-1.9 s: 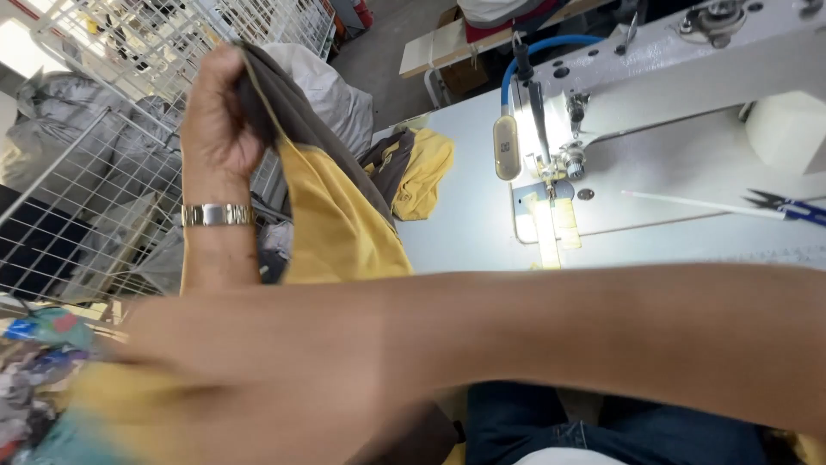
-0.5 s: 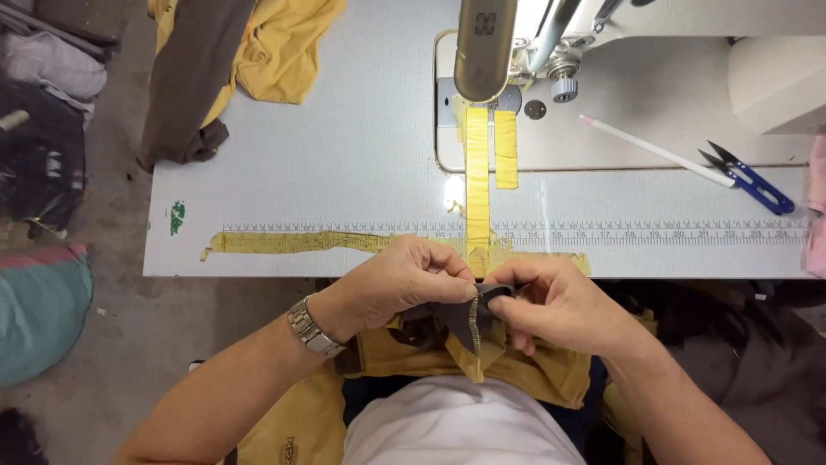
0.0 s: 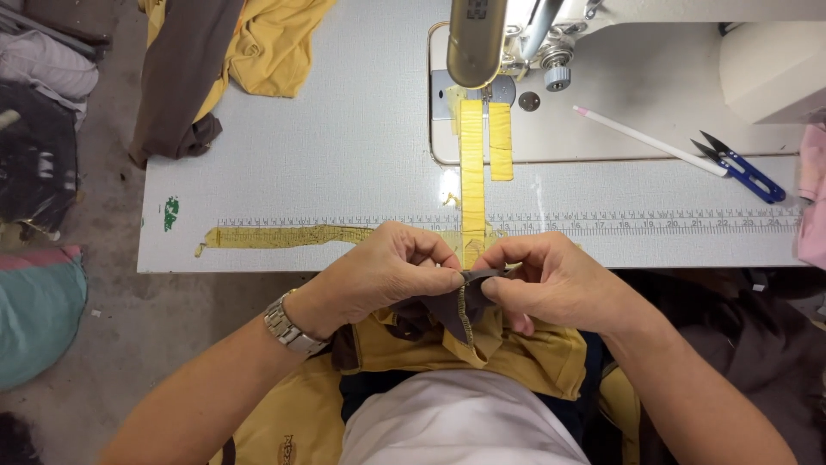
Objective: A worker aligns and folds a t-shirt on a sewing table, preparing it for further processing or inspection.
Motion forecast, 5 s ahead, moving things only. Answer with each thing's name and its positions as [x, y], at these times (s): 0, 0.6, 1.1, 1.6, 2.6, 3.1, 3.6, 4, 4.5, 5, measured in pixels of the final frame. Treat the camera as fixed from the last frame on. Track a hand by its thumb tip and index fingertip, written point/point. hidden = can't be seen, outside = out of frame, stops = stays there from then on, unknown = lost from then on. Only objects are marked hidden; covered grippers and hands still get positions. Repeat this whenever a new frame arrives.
yellow and brown t-shirt: [465, 336] [458, 340] [456, 339] [455, 328] [453, 319] [450, 315] [453, 318] [465, 321] [479, 322] [489, 326]
left hand: [462, 284]/[460, 283] [452, 290]/[450, 290] [458, 287]/[454, 297] [449, 267]/[451, 265] [481, 251]/[474, 258] [472, 261]/[471, 260] [480, 256]/[477, 254] [477, 251]/[474, 251] [485, 252]/[486, 256] [480, 277]/[498, 261]
right hand: [492, 290]/[477, 288] [463, 289]/[462, 291] [468, 297]/[466, 294] [487, 271]/[489, 273] [492, 253]/[492, 251] [489, 255]/[484, 250] [483, 265]/[475, 254] [491, 265]/[481, 262] [498, 268]/[488, 271] [513, 274]/[497, 278]

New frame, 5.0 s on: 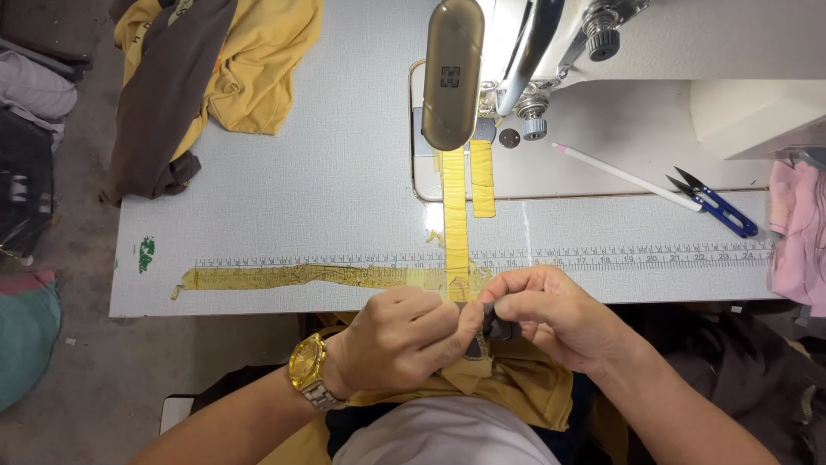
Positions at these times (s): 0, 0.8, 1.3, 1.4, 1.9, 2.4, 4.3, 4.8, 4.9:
yellow and brown t-shirt: [475, 372] [459, 378] [463, 381] [463, 382] [458, 383] [452, 383] hidden hidden hidden
labeled yellow and brown sample t-shirt: [209, 80] [209, 80] [209, 80] [209, 80] [209, 80] [209, 80] [209, 80] [204, 102] [238, 138]
left hand: [464, 327]/[482, 311] [467, 335]/[475, 337] [458, 337]/[464, 347] [455, 337]/[456, 353] [463, 349]/[458, 363] [458, 379]/[460, 385] [291, 208]/[256, 166] [384, 199]/[361, 188] [284, 137]/[306, 139]
right hand: [499, 313]/[482, 317] [485, 330]/[482, 340] [482, 338]/[486, 349] [478, 340]/[485, 353] [483, 350]/[488, 360] [494, 378]/[476, 362] unknown

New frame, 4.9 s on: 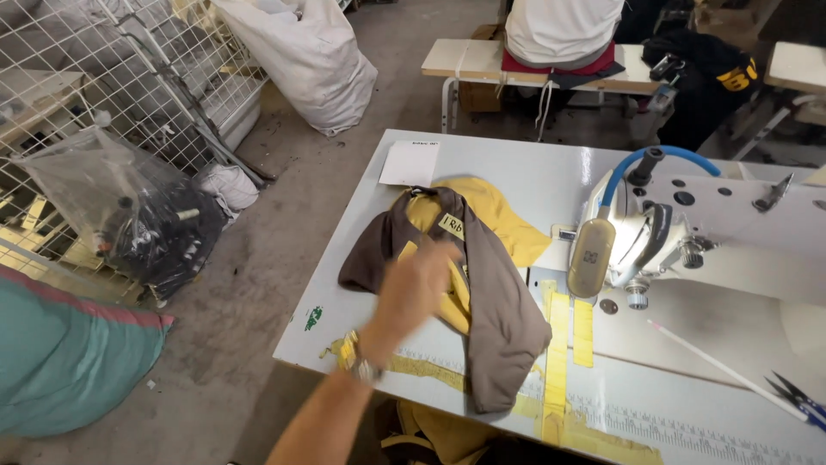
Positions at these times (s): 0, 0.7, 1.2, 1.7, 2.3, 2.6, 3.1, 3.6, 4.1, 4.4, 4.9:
labeled yellow and brown sample t-shirt: [452, 265] [472, 247] [429, 267] [435, 268] [450, 270] [459, 274] [471, 278] [453, 290] [455, 295] stops
left hand: [451, 268]/[464, 273] [408, 157]/[401, 164] [326, 254]/[316, 236] [422, 365]/[428, 357] [418, 296]/[439, 284] [423, 313]/[443, 298] [483, 386]/[448, 342] [496, 410]/[481, 353] [533, 453]/[500, 379] [510, 424]/[517, 399] [499, 433]/[502, 410]

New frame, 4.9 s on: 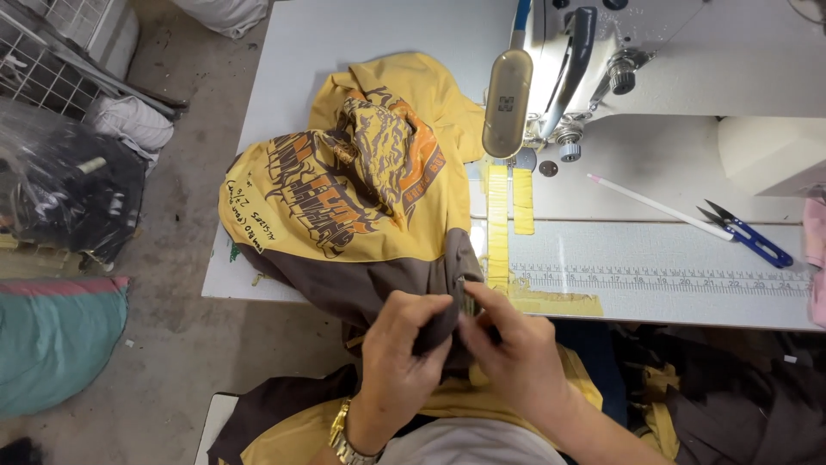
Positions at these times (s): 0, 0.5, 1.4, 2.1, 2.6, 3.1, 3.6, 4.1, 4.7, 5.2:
labeled yellow and brown sample t-shirt: [368, 191] [371, 186] [385, 176] [404, 194] [406, 195] [412, 200] [413, 188] stops
left hand: [434, 320]/[431, 299] [304, 274]/[304, 209] [407, 337]/[363, 314] [449, 338]/[432, 332] [411, 335]/[419, 340] [427, 352]/[431, 353] [506, 351]/[517, 348] [496, 331]/[501, 332] [500, 334]/[508, 328] [489, 350]/[500, 347]
right hand: [465, 327]/[476, 291] [504, 290]/[492, 270] [476, 338]/[477, 289] [518, 329]/[519, 310] [531, 323]/[535, 305] [543, 320]/[551, 302] [539, 327]/[543, 309] [544, 326]/[547, 310] [538, 336]/[537, 319] [533, 342]/[533, 325]

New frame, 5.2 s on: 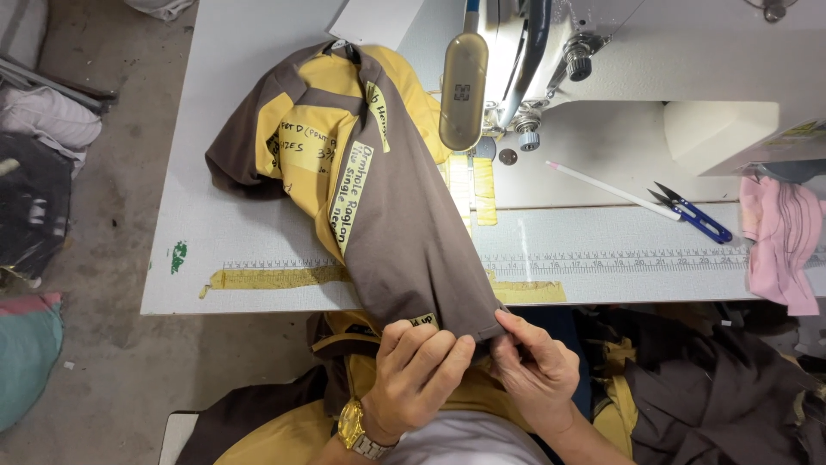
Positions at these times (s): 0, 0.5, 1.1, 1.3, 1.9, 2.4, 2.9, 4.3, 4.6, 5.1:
labeled yellow and brown sample t-shirt: [364, 178] [362, 177] [361, 180] [360, 182] [362, 180] [362, 182] [316, 135] [292, 156] stops
left hand: [458, 347]/[469, 343] [466, 351]/[469, 338] [457, 346]/[458, 351] [457, 346]/[452, 354] [466, 337]/[468, 333] [460, 329]/[457, 336] [329, 238]/[335, 238] [468, 329]/[479, 330] [451, 304]/[465, 333] [468, 320]/[471, 324]
right hand: [501, 331]/[500, 315] [495, 331]/[495, 316] [488, 335]/[489, 319] [491, 332]/[491, 318] [494, 333]/[493, 318] [484, 334]/[486, 315] [480, 333]/[488, 319] [506, 337]/[491, 299] [494, 327]/[475, 299] [485, 326]/[470, 314]

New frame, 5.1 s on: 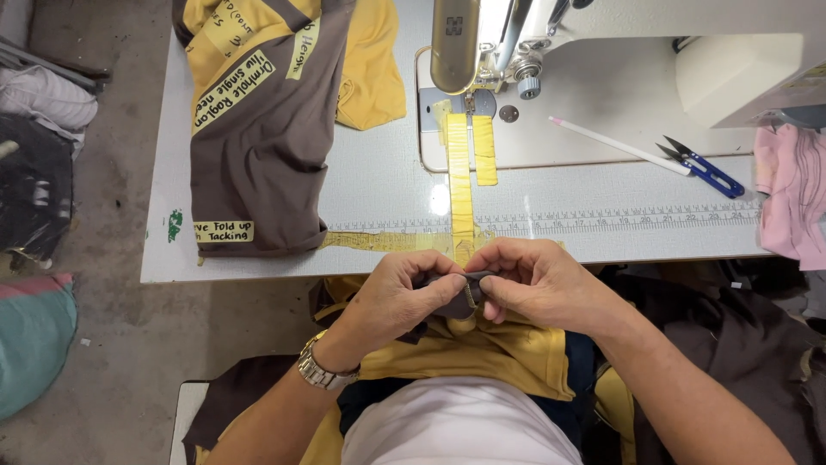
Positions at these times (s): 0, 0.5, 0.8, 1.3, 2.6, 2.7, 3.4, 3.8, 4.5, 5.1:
yellow and brown t-shirt: [462, 338] [465, 335] [467, 333] [469, 336] [468, 335] [465, 338] [412, 323] [466, 339] [466, 343] [446, 349]
left hand: [463, 281]/[466, 286] [463, 284]/[466, 293] [467, 290]/[468, 296] [469, 292]/[470, 291] [468, 315]/[468, 314] [468, 316]/[469, 317] [473, 314]/[465, 309] [459, 305]/[452, 316] [467, 316]/[470, 318] [458, 318]/[460, 311]
right hand: [481, 288]/[466, 277] [475, 288]/[471, 289] [482, 292]/[478, 295] [477, 297]/[474, 300] [499, 303]/[480, 294] [493, 313]/[475, 299] [478, 298]/[492, 315] [481, 300]/[483, 311] [480, 314]/[469, 315] [477, 314]/[473, 322]

